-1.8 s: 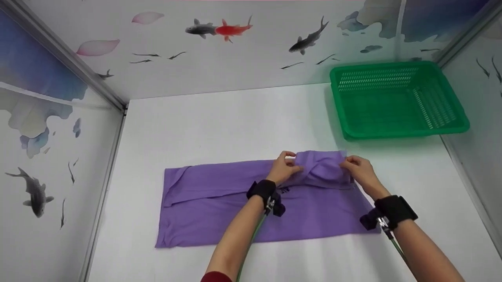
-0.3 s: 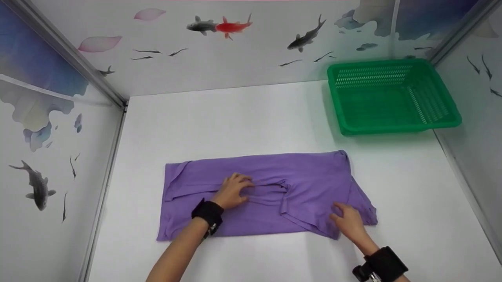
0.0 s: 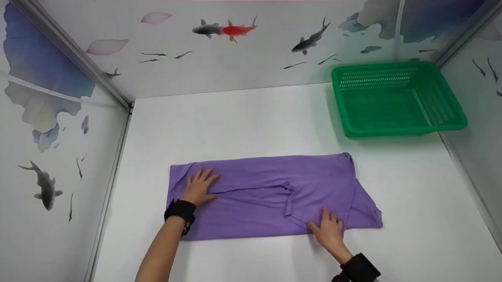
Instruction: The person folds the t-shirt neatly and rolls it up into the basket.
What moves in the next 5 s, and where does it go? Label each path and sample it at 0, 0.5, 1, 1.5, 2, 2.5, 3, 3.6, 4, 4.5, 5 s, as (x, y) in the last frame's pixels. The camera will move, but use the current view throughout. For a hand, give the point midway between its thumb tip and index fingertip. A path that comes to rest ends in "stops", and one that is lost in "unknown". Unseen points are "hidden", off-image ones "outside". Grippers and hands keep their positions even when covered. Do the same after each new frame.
purple t-shirt: (271, 196) (255, 187) (258, 178) (259, 176) (279, 175) (287, 174) (291, 171) stops
left hand: (225, 187) (204, 198) (219, 204) (234, 179) (259, 183) (268, 190) (275, 192) (266, 227) (265, 243) (265, 251) (266, 243)
right hand: (320, 214) (296, 183) (299, 151) (282, 170) (300, 156) (307, 176) (315, 177) (322, 212) (328, 237) (333, 248) (332, 248)

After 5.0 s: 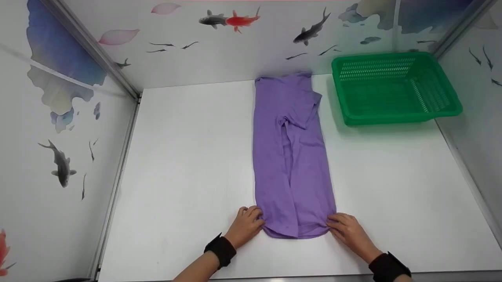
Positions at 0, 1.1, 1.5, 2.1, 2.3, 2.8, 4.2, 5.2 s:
purple t-shirt: (292, 157) (292, 153) (291, 145) (290, 137) stops
left hand: (267, 223) (267, 214) (267, 189) (261, 165) (261, 165) (260, 168) (264, 165) (262, 186)
right hand: (330, 226) (336, 217) (339, 188) (328, 159) (329, 158) (328, 164) (331, 163) (330, 185)

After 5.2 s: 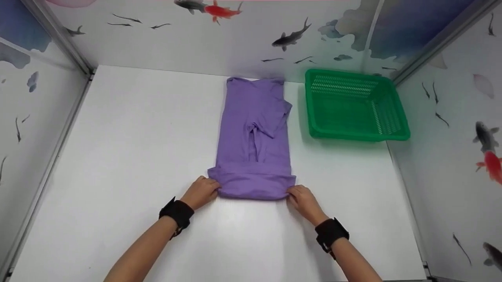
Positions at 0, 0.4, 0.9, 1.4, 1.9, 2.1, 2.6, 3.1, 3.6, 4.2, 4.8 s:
purple t-shirt: (254, 141) (256, 147) (256, 137) (254, 135) (254, 135) (254, 135) (255, 135) (254, 135) (256, 141) (255, 158) (254, 151)
left hand: (223, 189) (225, 197) (224, 170) (224, 150) (228, 156) (229, 156) (230, 173) (229, 171) (228, 177) (223, 196) (228, 156)
right hand: (291, 194) (298, 198) (300, 172) (293, 152) (287, 156) (287, 157) (286, 176) (288, 173) (288, 182) (294, 194) (294, 159)

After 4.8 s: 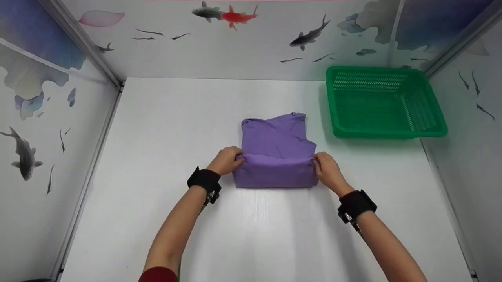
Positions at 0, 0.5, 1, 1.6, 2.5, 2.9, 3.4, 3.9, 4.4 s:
purple t-shirt: (275, 154) (275, 152) (276, 152) (274, 153) (276, 171) (277, 169) (277, 163) (277, 159) (278, 159)
left hand: (249, 159) (250, 151) (253, 160) (247, 179) (246, 192) (244, 176) (250, 146) stops
right hand: (316, 161) (311, 153) (312, 159) (310, 178) (318, 194) (319, 178) (315, 153) (313, 144) (313, 149)

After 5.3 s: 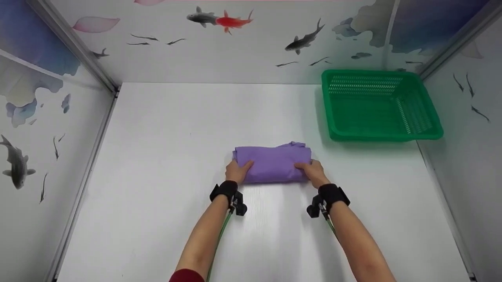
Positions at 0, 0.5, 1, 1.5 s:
purple t-shirt: (272, 164) (287, 143) (336, 116) (375, 109)
left hand: (250, 162) (262, 142) (308, 112) (347, 106)
right hand: (303, 164) (320, 145) (370, 117) (407, 112)

